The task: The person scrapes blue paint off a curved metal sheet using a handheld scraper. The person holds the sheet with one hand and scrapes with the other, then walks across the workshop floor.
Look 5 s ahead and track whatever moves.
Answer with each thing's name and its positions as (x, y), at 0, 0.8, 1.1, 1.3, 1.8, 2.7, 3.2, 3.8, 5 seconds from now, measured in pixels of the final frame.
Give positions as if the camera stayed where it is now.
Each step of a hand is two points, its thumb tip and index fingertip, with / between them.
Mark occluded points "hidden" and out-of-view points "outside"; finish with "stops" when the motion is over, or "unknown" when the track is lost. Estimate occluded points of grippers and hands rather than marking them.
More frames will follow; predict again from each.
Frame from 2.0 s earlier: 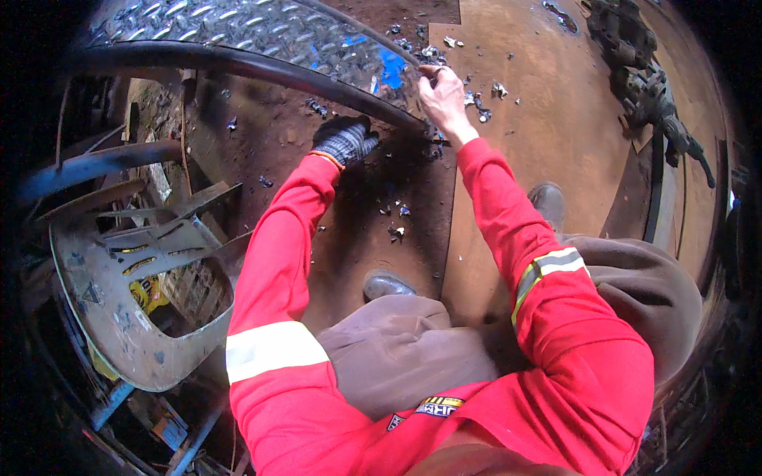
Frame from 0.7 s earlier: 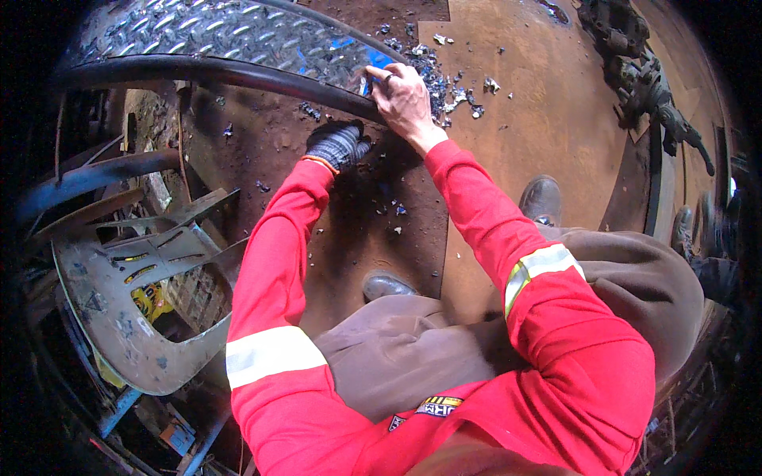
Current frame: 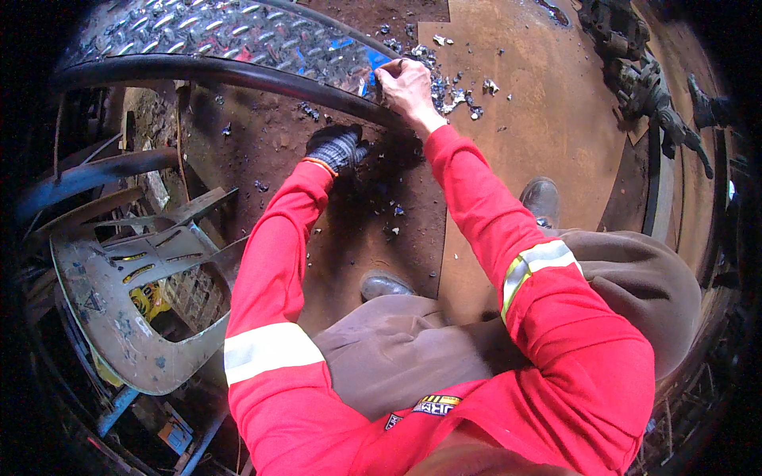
small handheld scraper blade: (380, 82) (377, 77) (381, 71) (376, 74) (380, 70) (377, 69) (380, 66) (375, 70) (383, 63)

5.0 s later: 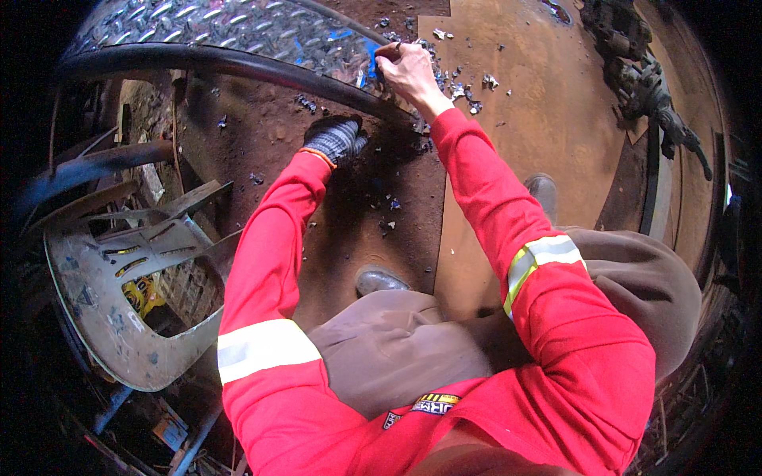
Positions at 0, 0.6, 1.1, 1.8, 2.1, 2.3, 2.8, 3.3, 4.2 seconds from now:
small handheld scraper blade: (382, 55) (375, 54) (385, 43) (362, 29) stops
right hand: (377, 56)/(378, 51) (359, 62)/(377, 59) (374, 44)/(383, 43) (355, 38)/(364, 32) (352, 36)/(362, 30) (361, 29)/(363, 26) (364, 33)/(361, 32) stops

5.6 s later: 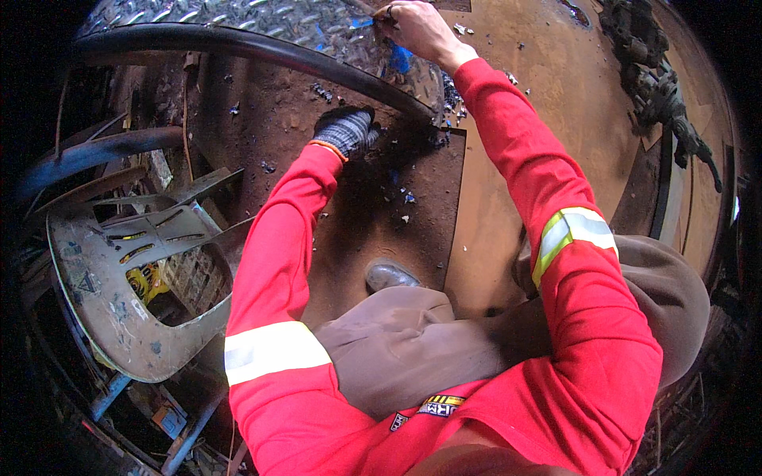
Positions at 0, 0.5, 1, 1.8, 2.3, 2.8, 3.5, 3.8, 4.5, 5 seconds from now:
small handheld scraper blade: (383, 19) (379, 23) (379, 19) (379, 13) (378, 10) (401, 2) (379, 12) (382, 13) (386, 11) (377, 10)
right hand: (391, 25)/(384, 20) (381, 30)/(383, 21) (371, 3)/(373, 6) (373, 16)/(389, 20) (368, 15)/(388, 18) (384, 2)/(386, 16) (368, 18)/(378, 25) (370, 18)/(374, 28) (376, 12)/(383, 12) (374, 11)/(387, 13)

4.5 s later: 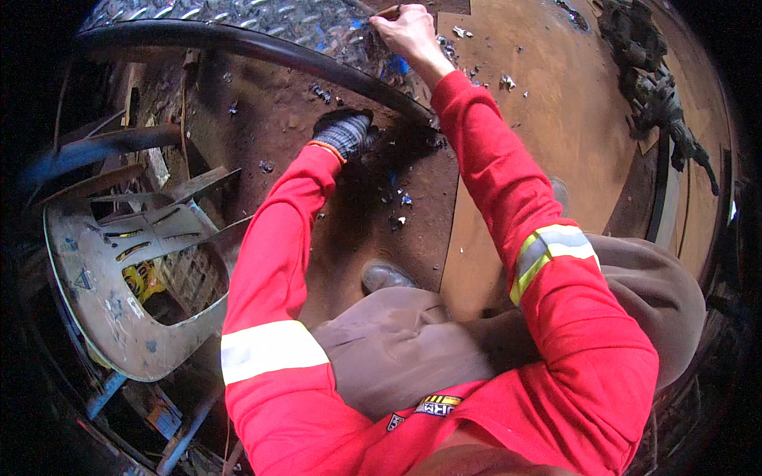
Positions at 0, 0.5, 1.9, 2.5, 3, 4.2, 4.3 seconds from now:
small handheld scraper blade: (386, 14) (376, 13) (370, 18) (383, 20) (377, 20) (357, 19) (357, 17)
right hand: (375, 15)/(382, 16) (373, 15)/(386, 17) (362, 25)/(375, 29) (367, 23)/(371, 22) (367, 24)/(373, 33) (348, 27)/(358, 25) (347, 26)/(359, 25)

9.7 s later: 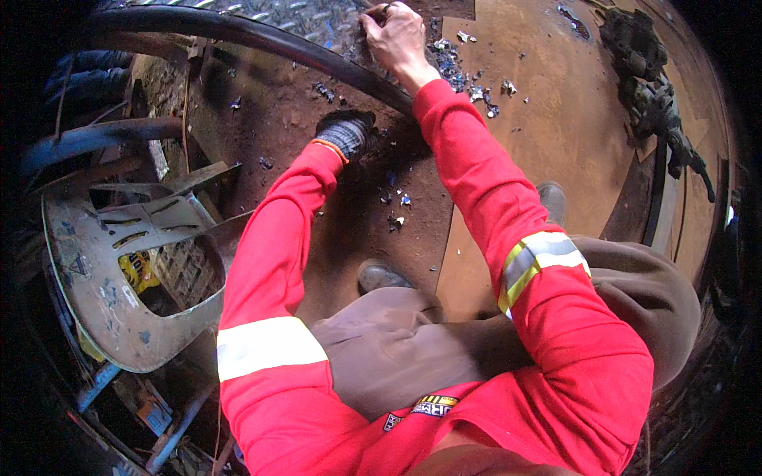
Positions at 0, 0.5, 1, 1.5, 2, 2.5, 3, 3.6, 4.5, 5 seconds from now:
right hand: (365, 18)/(374, 16) (364, 19)/(369, 13) (374, 17)/(369, 12) (373, 23)/(373, 21) (381, 10)/(388, 7) (375, 16)/(368, 12) (379, 14)/(367, 10) (367, 15)/(368, 12) stops

